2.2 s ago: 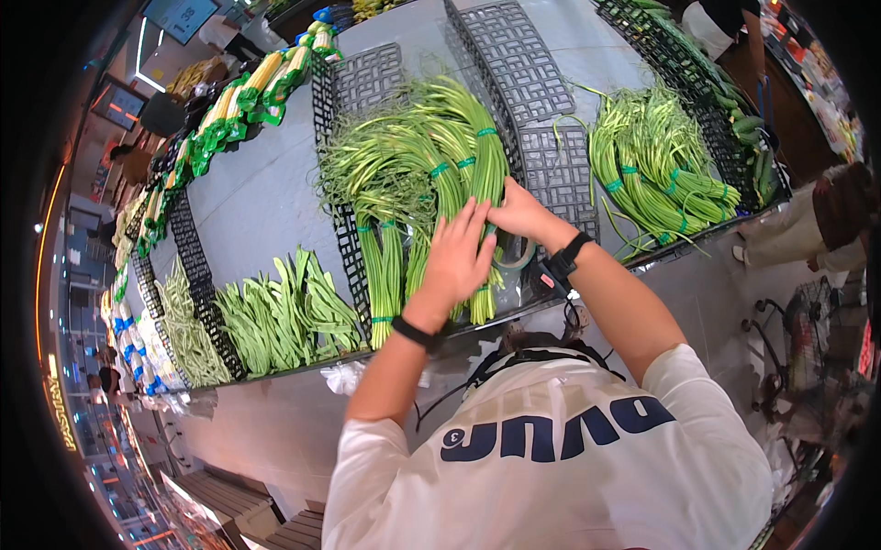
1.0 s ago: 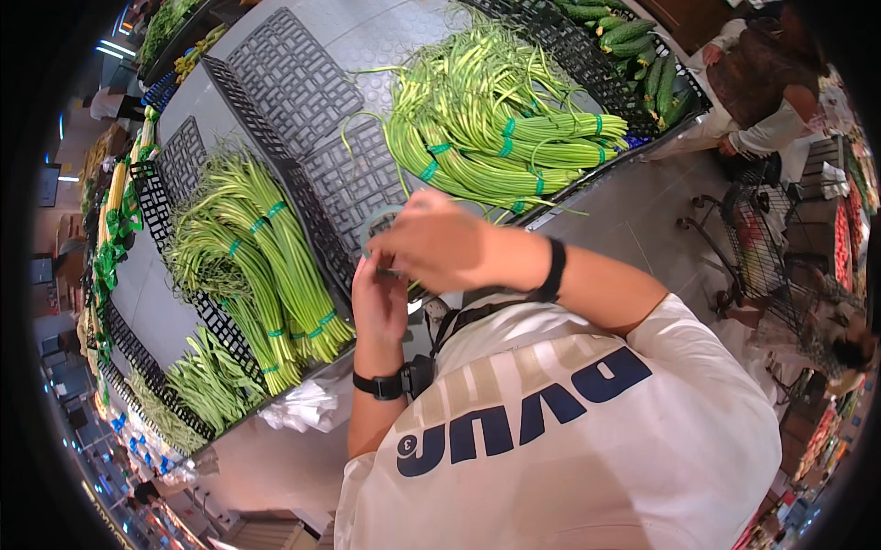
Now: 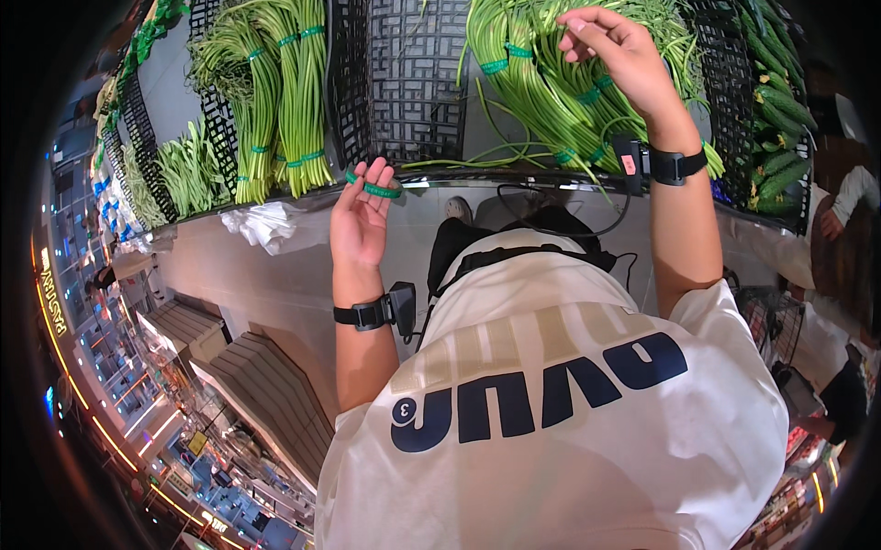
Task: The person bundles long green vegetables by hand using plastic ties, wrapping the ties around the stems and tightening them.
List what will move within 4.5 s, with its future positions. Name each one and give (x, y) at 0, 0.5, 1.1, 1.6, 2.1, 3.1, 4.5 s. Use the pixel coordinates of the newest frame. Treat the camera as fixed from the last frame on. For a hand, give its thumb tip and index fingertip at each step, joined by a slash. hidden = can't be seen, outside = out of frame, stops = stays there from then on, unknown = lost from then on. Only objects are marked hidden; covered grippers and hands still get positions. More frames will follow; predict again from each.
roll of green tape: (373, 186) (364, 188) (429, 79) outside outside outside (754, 181)
left hand: (357, 178)/(363, 164) (361, 192)/(372, 158) (450, 93)/(444, 84) outside outside outside (664, 171)/(663, 150)
right hand: (570, 28)/(555, 27) (639, 143)/(631, 146) (649, 125)/(650, 93) (632, 119)/(636, 95) (632, 120)/(634, 93) (670, 113)/(666, 100) (760, 197)/(766, 187)

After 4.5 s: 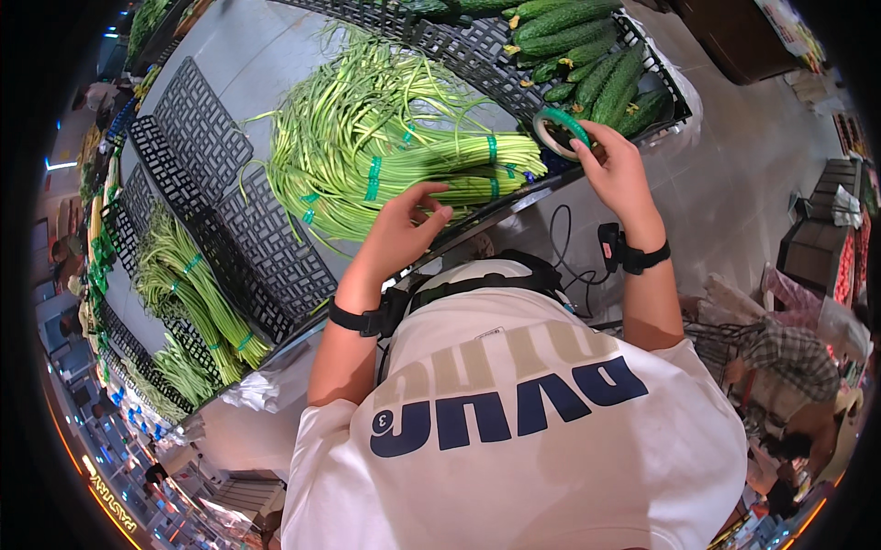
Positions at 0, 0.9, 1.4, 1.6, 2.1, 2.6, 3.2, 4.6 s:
roll of green tape: (560, 133) (552, 157) stops
taped bundle of garlic scapes: (410, 165) (410, 165) (417, 164) (408, 168) (338, 118) (253, 171) (182, 276) (144, 350)
left hand: (451, 213)/(447, 192) (332, 265)/(331, 250) (302, 273)/(306, 260) (307, 259)/(313, 245) (358, 210)/(393, 165) (256, 181)/(270, 156) (130, 334)/(126, 298) (152, 345)/(152, 335)
right hand: (578, 142)/(582, 125) (456, 176)/(437, 129) (493, 175)/(475, 150) (481, 172)/(484, 151) (447, 175)/(438, 115) (382, 209)/(361, 164) (285, 288)/(270, 260) (194, 365)/(183, 338)

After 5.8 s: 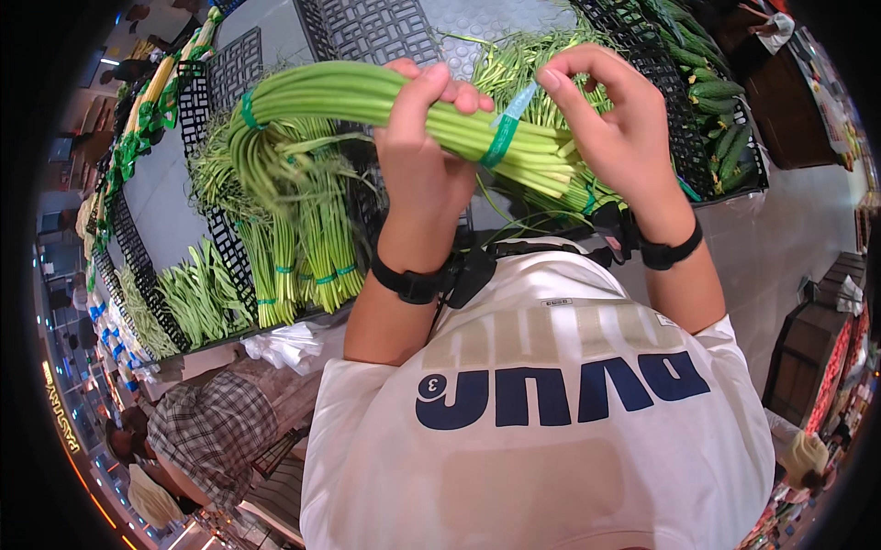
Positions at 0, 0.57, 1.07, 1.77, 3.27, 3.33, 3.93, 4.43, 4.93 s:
taped bundle of garlic scapes: (351, 91) (342, 80) (240, 106) (208, 142) (277, 114) (278, 116) (285, 136) (283, 125) (294, 123)
left hand: (435, 70)/(420, 76) (434, 113)/(410, 82) (329, 26)/(300, 31) (304, 37)/(269, 49) (321, 118)/(309, 105) (319, 119)/(308, 108) (306, 156)/(306, 136) (303, 146)/(302, 124) (326, 137)/(320, 116)
right hand: (548, 77)/(552, 70) (484, 205)/(482, 211) (526, 187)/(511, 217) (449, 157)/(440, 170) (516, 92)/(547, 93) (511, 117)/(553, 103) (556, 200)/(575, 174) (571, 200)/(529, 142) (478, 164)/(475, 135)

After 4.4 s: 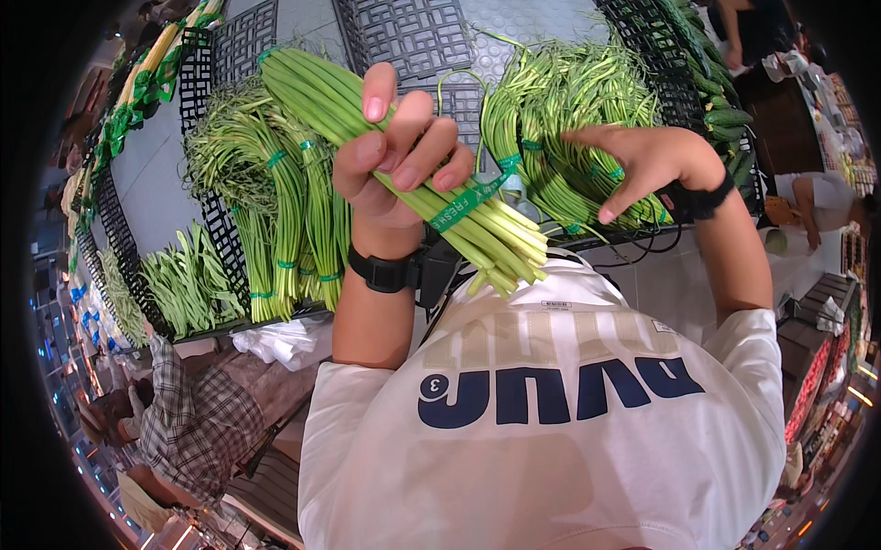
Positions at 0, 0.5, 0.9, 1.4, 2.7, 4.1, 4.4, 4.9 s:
taped bundle of garlic scapes: (341, 114) (361, 114) (382, 117) (367, 115) (356, 112) (343, 81) stops
left hand: (367, 143)/(364, 116) (399, 137)/(393, 111) (421, 147)/(413, 127) (449, 132)/(431, 121) (403, 119)/(400, 110) (424, 81)/(407, 76) (421, 73)/(406, 73) (398, 86)/(385, 82)
right hand: (605, 222)/(566, 158) (533, 181)/(537, 153) (561, 136)/(547, 110) (586, 116)/(554, 91) (638, 91)/(606, 45) (614, 124)/(624, 116) (587, 145)/(597, 134) (605, 19)/(605, 26)

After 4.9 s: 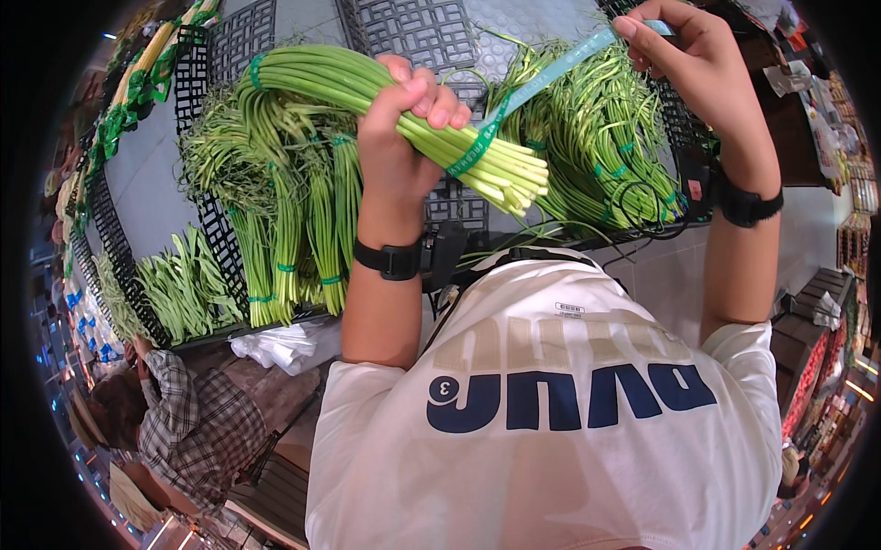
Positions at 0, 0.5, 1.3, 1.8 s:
taped bundle of garlic scapes: (347, 80) (363, 99) (375, 160) (312, 149)
left hand: (411, 82)/(397, 78) (406, 111)/(399, 96) (465, 302)/(377, 2) (571, 304)/(615, 178)
right hand: (622, 22)/(620, 28) (583, 63)/(586, 77) (640, 10)/(637, 25) unknown

